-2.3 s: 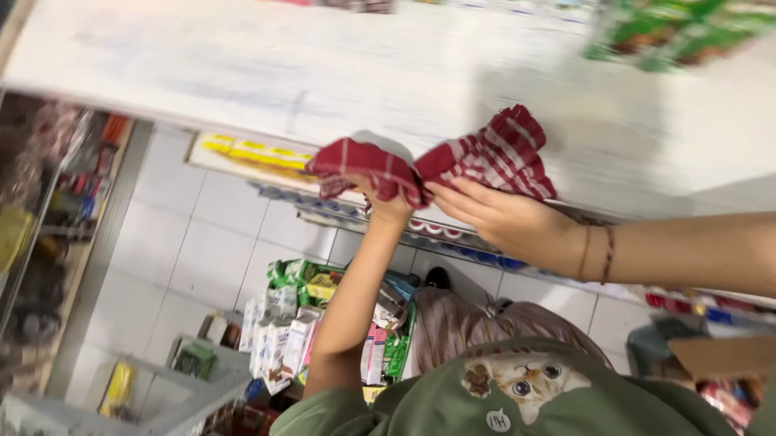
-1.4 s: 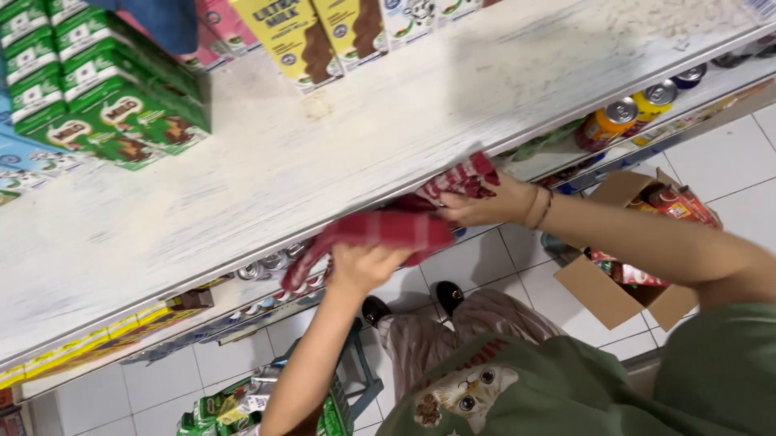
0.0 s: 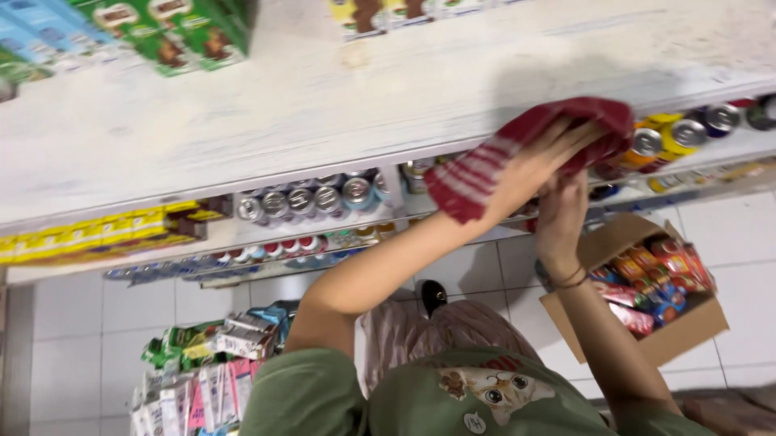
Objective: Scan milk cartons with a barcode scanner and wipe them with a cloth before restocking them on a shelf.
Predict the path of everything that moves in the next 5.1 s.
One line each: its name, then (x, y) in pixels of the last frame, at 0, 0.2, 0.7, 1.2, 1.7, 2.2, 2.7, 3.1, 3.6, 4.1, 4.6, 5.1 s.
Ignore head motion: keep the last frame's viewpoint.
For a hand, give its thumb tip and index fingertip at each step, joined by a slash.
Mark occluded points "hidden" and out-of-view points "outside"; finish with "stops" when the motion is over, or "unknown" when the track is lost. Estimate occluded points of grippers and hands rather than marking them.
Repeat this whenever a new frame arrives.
red checked cloth: (540, 143) (454, 157) (367, 191) (294, 208) (98, 204) outside outside outside hidden hidden hidden hidden
blue cloth: hidden hidden hidden hidden hidden hidden hidden hidden (357, 262) (309, 373) (244, 431) (231, 416)
white and brown Ultra Milk carton: (240, 344) (240, 344) (240, 344) (240, 344) (240, 344) (240, 344) (240, 344) (240, 344) (240, 344) (240, 344) (243, 319) (247, 318)
left hand: (556, 151)/(596, 125) (465, 168)/(491, 141) (371, 186)/(375, 167) (286, 208)/(269, 185) (118, 242)/(93, 211) outside unknown
right hand: (574, 187)/(574, 149) (492, 199)/(498, 153) (396, 239)/(429, 194) (295, 235)/(281, 207) (104, 279)/(71, 225) (195, 297)/(161, 255) (368, 243)/(342, 212) (419, 258)/(397, 232) (356, 286)/(324, 267) (301, 365)/(293, 365) (257, 330)/(253, 305) (261, 324)/(255, 303)

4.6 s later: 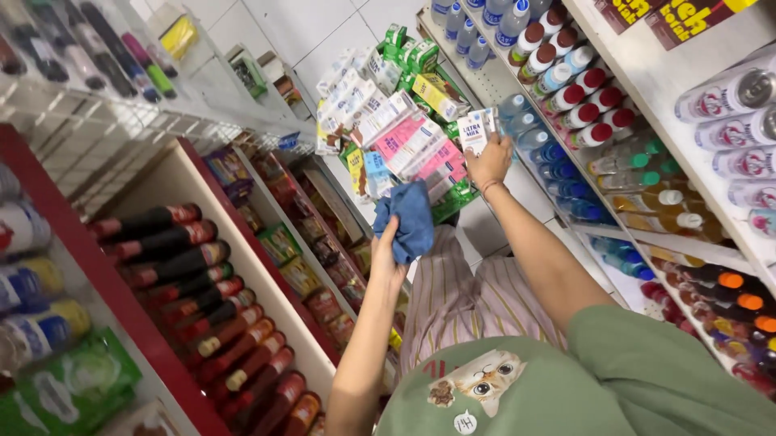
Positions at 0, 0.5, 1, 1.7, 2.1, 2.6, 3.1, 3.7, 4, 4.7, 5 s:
blue cloth: (406, 220) (400, 194) (391, 147) (592, 243) outside outside outside outside outside outside outside
white and brown Ultra Milk carton: (475, 133) (475, 134) (476, 151) (570, 310) outside outside outside outside outside outside outside
left hand: (398, 219)/(394, 204) (394, 195)/(395, 179) (390, 159)/(392, 127) (543, 307)/(601, 302) outside outside outside outside outside outside outside
right hand: (466, 151)/(491, 132) (469, 150)/(492, 132) (469, 163)/(483, 138) (559, 294)/(610, 253) outside outside outside outside outside outside outside

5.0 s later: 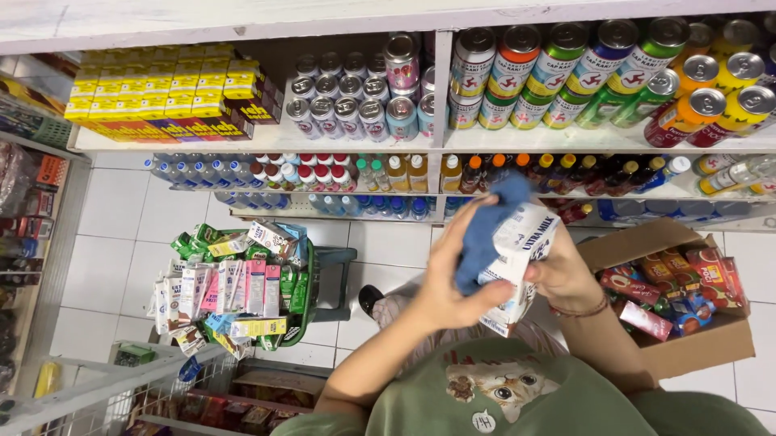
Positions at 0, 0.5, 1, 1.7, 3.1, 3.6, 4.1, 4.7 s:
blue cloth: (487, 233) (514, 215) (449, 239) (522, 252) outside outside stops
white and brown Ultra Milk carton: (519, 264) (547, 208) (604, 199) (570, 220) (418, 127) (392, 160) (383, 147) (440, 204)
left hand: (496, 275)/(472, 204) (506, 253)/(513, 211) (459, 268)/(454, 230) (506, 272)/(517, 236) (124, 4)/outside unknown
right hand: (529, 270)/(509, 199) (555, 225)/(519, 198) (674, 212)/(574, 170) (597, 222)/(558, 181) (436, 121)/(415, 97) (394, 158)/(388, 131) (407, 123)/(377, 116) (444, 173)/(451, 137)

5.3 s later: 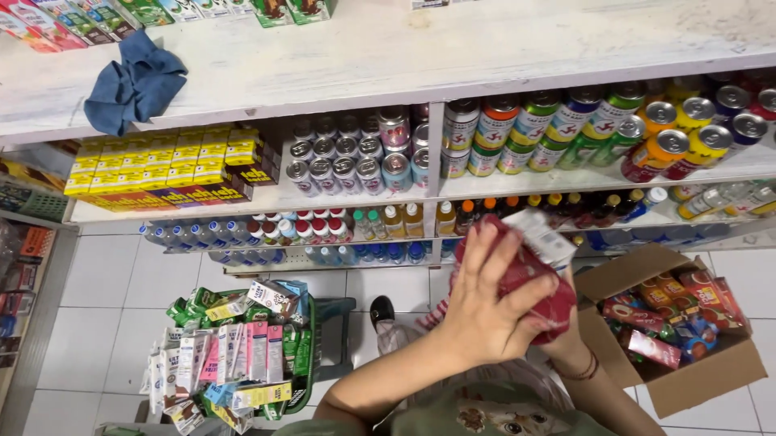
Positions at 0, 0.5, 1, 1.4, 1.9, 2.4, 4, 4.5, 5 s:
red checked cloth: (515, 279) (521, 289) (536, 300) (536, 320) (538, 295) (539, 281) (142, 117) stops
white and brown Ultra Milk carton: (540, 248) (540, 327) (590, 303) (588, 265) (566, 270) (586, 288) (544, 190) (543, 183) (583, 193)
left hand: (549, 318)/(554, 278) (542, 303)/(519, 243) (537, 316)/(526, 273) (551, 343)/(518, 275) (545, 314)/(525, 265) (550, 296)/(540, 271) (183, 46)/(162, 14) unknown
right hand: (561, 262)/(531, 233) (527, 345)/(518, 280) (586, 332)/(588, 259) (615, 282)/(595, 243) (589, 303)/(550, 235) (568, 305)/(554, 251) (539, 199)/(548, 166) (540, 193)/(556, 165) (560, 199)/(582, 181)

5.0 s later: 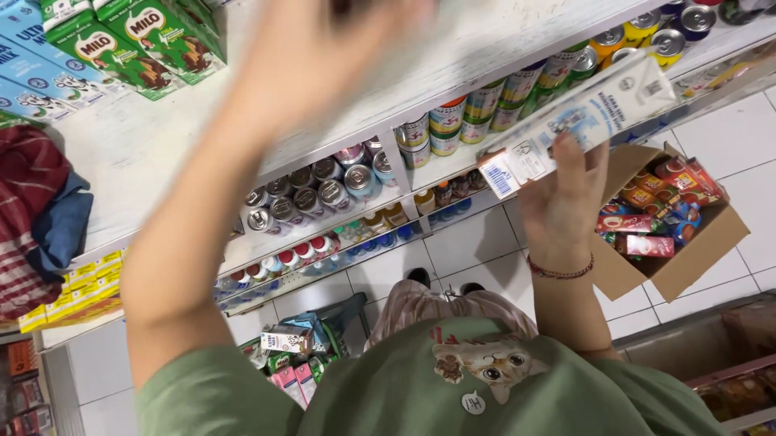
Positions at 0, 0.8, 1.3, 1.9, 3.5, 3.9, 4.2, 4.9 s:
white and brown Ultra Milk carton: (580, 124) (590, 120) (543, 101) (586, 50) outside outside hidden hidden
white and brown Ultra Milk carton: (286, 340) (286, 340) (286, 340) (286, 340) (286, 340) (286, 340) (286, 340) (309, 352)
black barcode scanner: hidden (410, 270) (152, 183) (123, 222) stops
right hand: (558, 139)/(571, 108) (591, 134)/(571, 100) (542, 131)/(557, 75) (556, 97)/outside outside outside (498, 86)/(502, 51) (339, 329)/(322, 319)

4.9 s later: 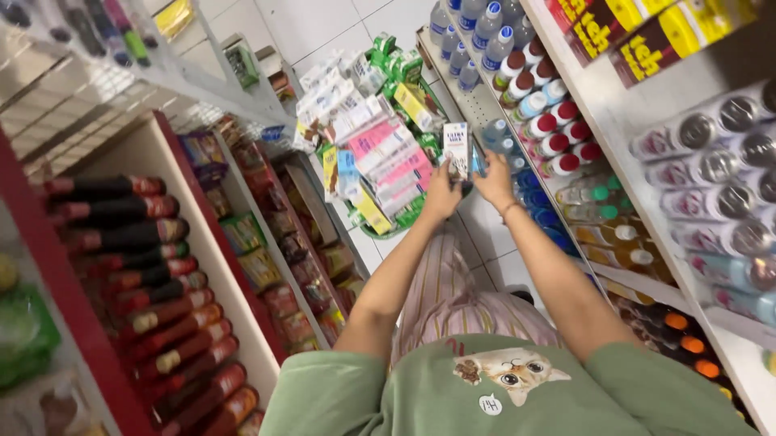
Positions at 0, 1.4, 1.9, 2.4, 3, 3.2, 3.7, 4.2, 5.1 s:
white and brown Ultra Milk carton: (456, 150) (638, 265) (664, 295) (706, 294) (745, 424) outside outside outside outside
left hand: (459, 185)/(447, 163) (719, 28)/outside unknown
right hand: (474, 175)/(484, 151) (634, 266)/(585, 222) (658, 292)/(630, 241) (717, 300)/(671, 238) (752, 365)/outside outside outside outside outside

